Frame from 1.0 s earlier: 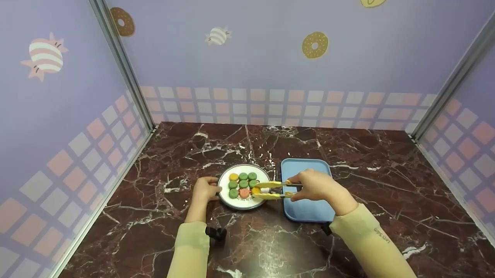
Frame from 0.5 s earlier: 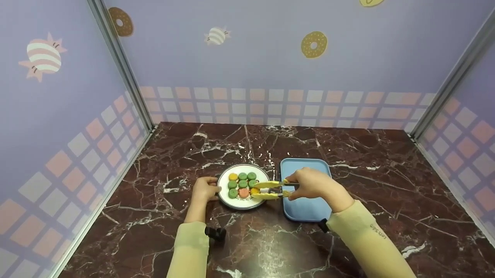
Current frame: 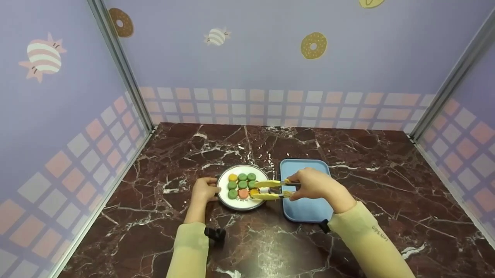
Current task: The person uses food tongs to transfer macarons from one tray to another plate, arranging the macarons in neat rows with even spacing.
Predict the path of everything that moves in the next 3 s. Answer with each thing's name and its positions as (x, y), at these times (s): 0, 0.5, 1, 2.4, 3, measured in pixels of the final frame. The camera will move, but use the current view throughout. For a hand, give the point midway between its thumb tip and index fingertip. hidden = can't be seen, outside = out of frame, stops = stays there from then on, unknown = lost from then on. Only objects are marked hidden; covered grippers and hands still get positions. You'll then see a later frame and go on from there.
yellow food tongs: (278, 190) (306, 184) (344, 179) (372, 193) (372, 195)
right hand: (285, 190) (310, 184) (348, 188) (375, 193) (374, 194)

